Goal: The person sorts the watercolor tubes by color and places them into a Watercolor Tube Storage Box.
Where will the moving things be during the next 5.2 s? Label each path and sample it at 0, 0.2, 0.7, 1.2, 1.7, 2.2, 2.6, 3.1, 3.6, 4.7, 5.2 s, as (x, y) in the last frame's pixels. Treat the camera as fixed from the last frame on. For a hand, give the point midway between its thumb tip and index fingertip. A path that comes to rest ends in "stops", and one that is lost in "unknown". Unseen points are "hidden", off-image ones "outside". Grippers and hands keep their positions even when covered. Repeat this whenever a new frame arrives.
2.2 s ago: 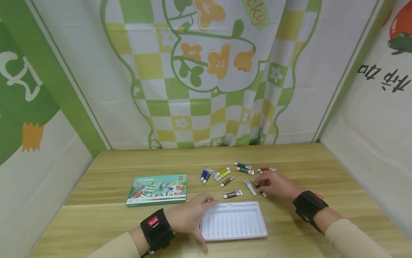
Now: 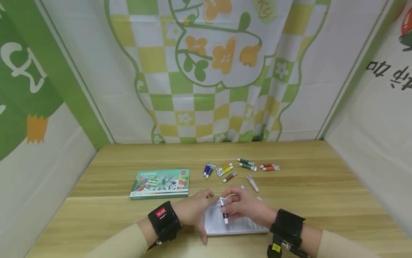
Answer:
black paint tube: (225, 211) (218, 216) (213, 219) stops
right hand: (216, 201) (210, 205) (205, 210) (203, 212) (205, 218) (204, 221) (206, 220) (212, 215) (229, 197) (242, 182) (242, 182)

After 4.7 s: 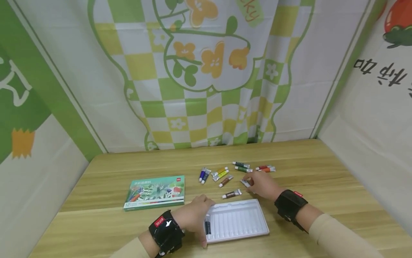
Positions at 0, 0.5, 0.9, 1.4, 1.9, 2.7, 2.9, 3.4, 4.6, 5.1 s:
white paint tube: (247, 184) (247, 185) (248, 186) (251, 187) (252, 188) (246, 196) (242, 198) (231, 213) (214, 223) (213, 224)
right hand: (238, 185) (239, 185) (240, 185) (242, 184) (242, 183) (236, 187) (234, 190) (223, 202) (207, 212) (205, 215)

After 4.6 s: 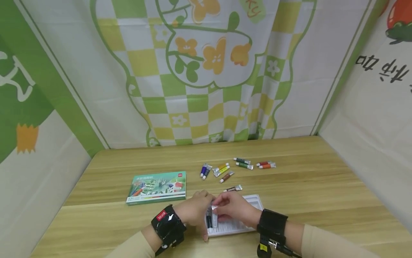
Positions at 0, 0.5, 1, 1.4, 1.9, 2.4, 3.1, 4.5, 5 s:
right hand: (208, 207) (207, 210) (208, 218) (207, 220) (208, 221) (208, 220) (214, 219) (225, 172) (223, 173)

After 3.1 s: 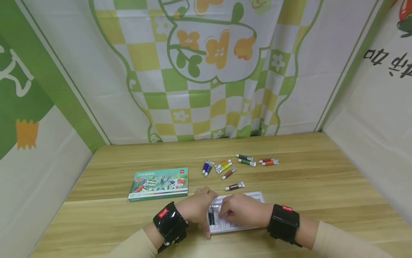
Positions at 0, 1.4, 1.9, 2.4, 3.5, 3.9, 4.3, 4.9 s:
reddish-brown paint tube: (229, 173) (229, 173) (228, 175) (228, 176) (229, 185) (224, 203) (222, 211) (221, 216)
right hand: (216, 216) (227, 169) (225, 170) (224, 171) (222, 178) (215, 192) (214, 198) (213, 204)

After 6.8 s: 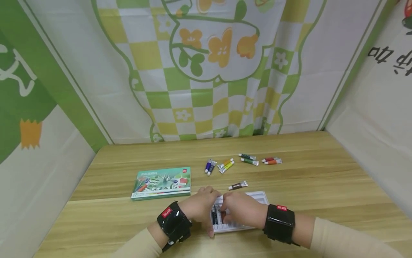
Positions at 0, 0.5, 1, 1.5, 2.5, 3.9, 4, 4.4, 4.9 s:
dark brown paint tube: (238, 186) (238, 186) (238, 186) (238, 186) (235, 185) (239, 176) (237, 176) (232, 188) (231, 192)
white plastic slotted tray: (242, 211) (242, 211) (242, 211) (242, 211) (242, 211) (241, 205) (240, 204) stops
left hand: (212, 213) (212, 213) (212, 213) (212, 213) (212, 212) (212, 206) (211, 204) (213, 204) (216, 204)
right hand: (217, 216) (217, 216) (219, 210) (226, 199) (231, 184) (233, 177) (232, 177) (227, 184) (222, 183)

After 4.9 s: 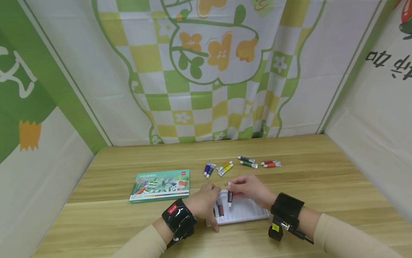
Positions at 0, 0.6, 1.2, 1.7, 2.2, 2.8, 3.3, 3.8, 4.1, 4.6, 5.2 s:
dark brown paint tube: (230, 195) (226, 208) stops
right hand: (221, 185) (217, 197) (219, 201) (221, 207) (220, 209) (221, 207) (223, 193) (241, 157) (240, 154) (240, 158) (239, 160)

